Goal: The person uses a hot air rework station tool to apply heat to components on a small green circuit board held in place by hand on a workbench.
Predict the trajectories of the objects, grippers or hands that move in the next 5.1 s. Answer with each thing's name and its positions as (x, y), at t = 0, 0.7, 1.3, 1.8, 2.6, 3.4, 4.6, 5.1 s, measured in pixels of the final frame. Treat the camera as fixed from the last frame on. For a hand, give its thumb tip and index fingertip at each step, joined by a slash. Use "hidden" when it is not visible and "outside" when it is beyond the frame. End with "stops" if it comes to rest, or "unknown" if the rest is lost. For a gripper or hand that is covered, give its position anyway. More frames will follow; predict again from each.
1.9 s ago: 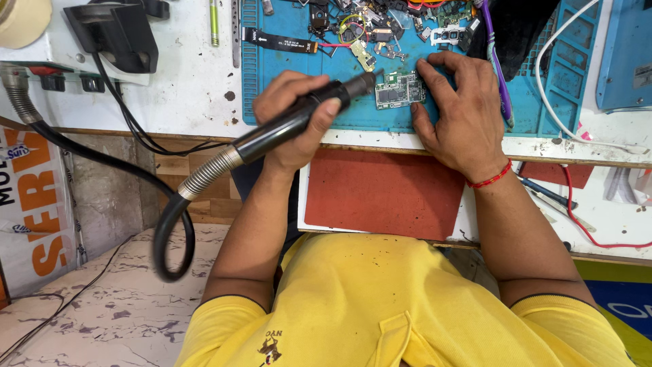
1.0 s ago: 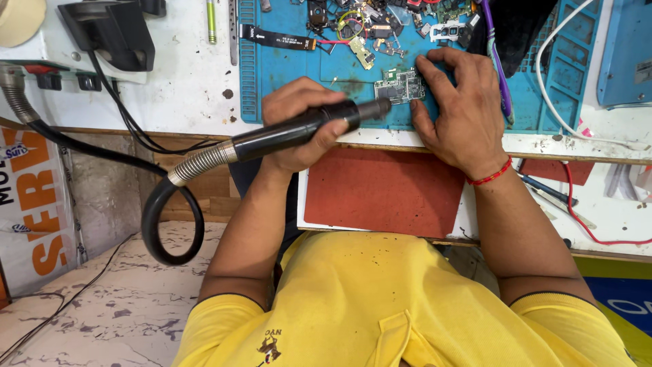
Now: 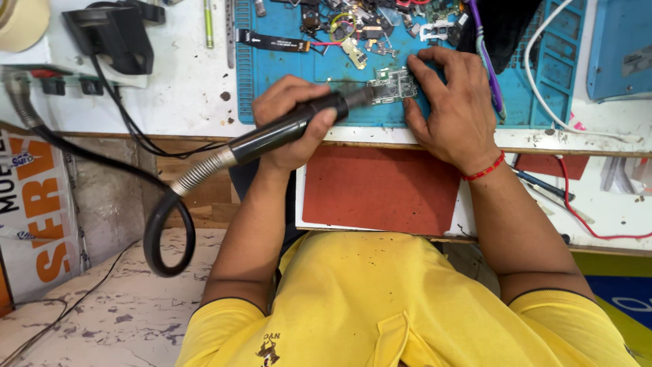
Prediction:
left hand: (333, 115)/(325, 92) (339, 115)/(329, 92) (335, 118)/(330, 93) (330, 115)/(325, 89) (336, 111)/(326, 89) (334, 117)/(329, 92) (339, 124)/(336, 100) (339, 120)/(336, 100)

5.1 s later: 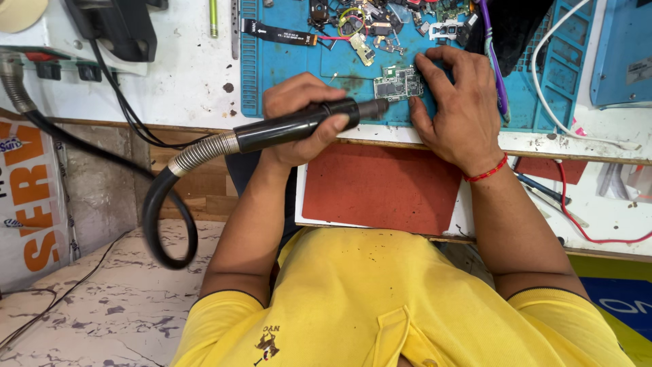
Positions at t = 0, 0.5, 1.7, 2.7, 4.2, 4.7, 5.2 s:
left hand: (346, 118)/(343, 98) (331, 96)/(322, 78) (341, 108)/(333, 86) (336, 102)/(325, 80) (343, 113)/(336, 87) (347, 118)/(343, 95) (344, 118)/(342, 95)

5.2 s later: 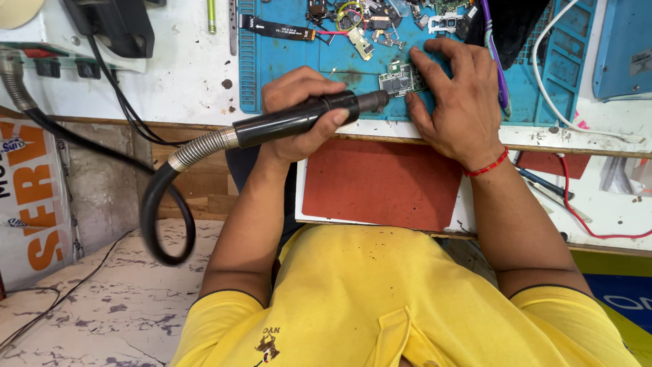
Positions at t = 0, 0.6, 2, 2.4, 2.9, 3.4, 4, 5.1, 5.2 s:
black hot air gun handpiece: (296, 120) (290, 106) (297, 116) (299, 117) (293, 116) (300, 120) (284, 108) stops
left hand: (344, 114)/(342, 91) (337, 92)/(327, 69) (347, 109)/(339, 83) (348, 111)/(341, 87) (343, 106)/(335, 83) (349, 116)/(345, 94) (329, 91)/(322, 70) (338, 110)/(336, 86) (335, 99)/(330, 78)

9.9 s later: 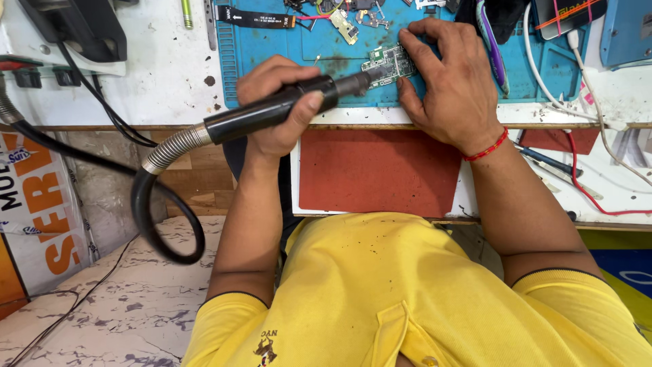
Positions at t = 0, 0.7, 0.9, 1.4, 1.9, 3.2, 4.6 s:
left hand: (320, 96)/(315, 75) (316, 97)/(312, 73) (317, 101)/(313, 77) (322, 92)/(314, 72) (319, 92)/(311, 70) (331, 97)/(322, 74) (308, 83)/(300, 63)

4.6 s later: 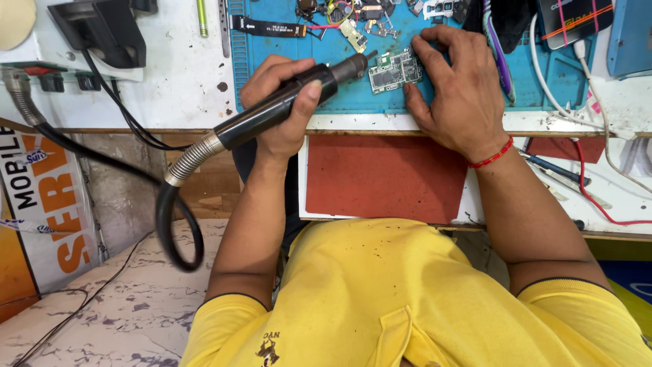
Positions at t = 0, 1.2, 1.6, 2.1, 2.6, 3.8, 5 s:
black hot air gun handpiece: (276, 108) (291, 114) (281, 111) (285, 111) (285, 112) (274, 106) (279, 107)
left hand: (317, 86)/(310, 67) (340, 102)/(331, 76) (327, 103)/(322, 73) (334, 101)/(325, 75) (329, 99)/(322, 77) (320, 90)/(310, 70) (320, 88)/(312, 68)

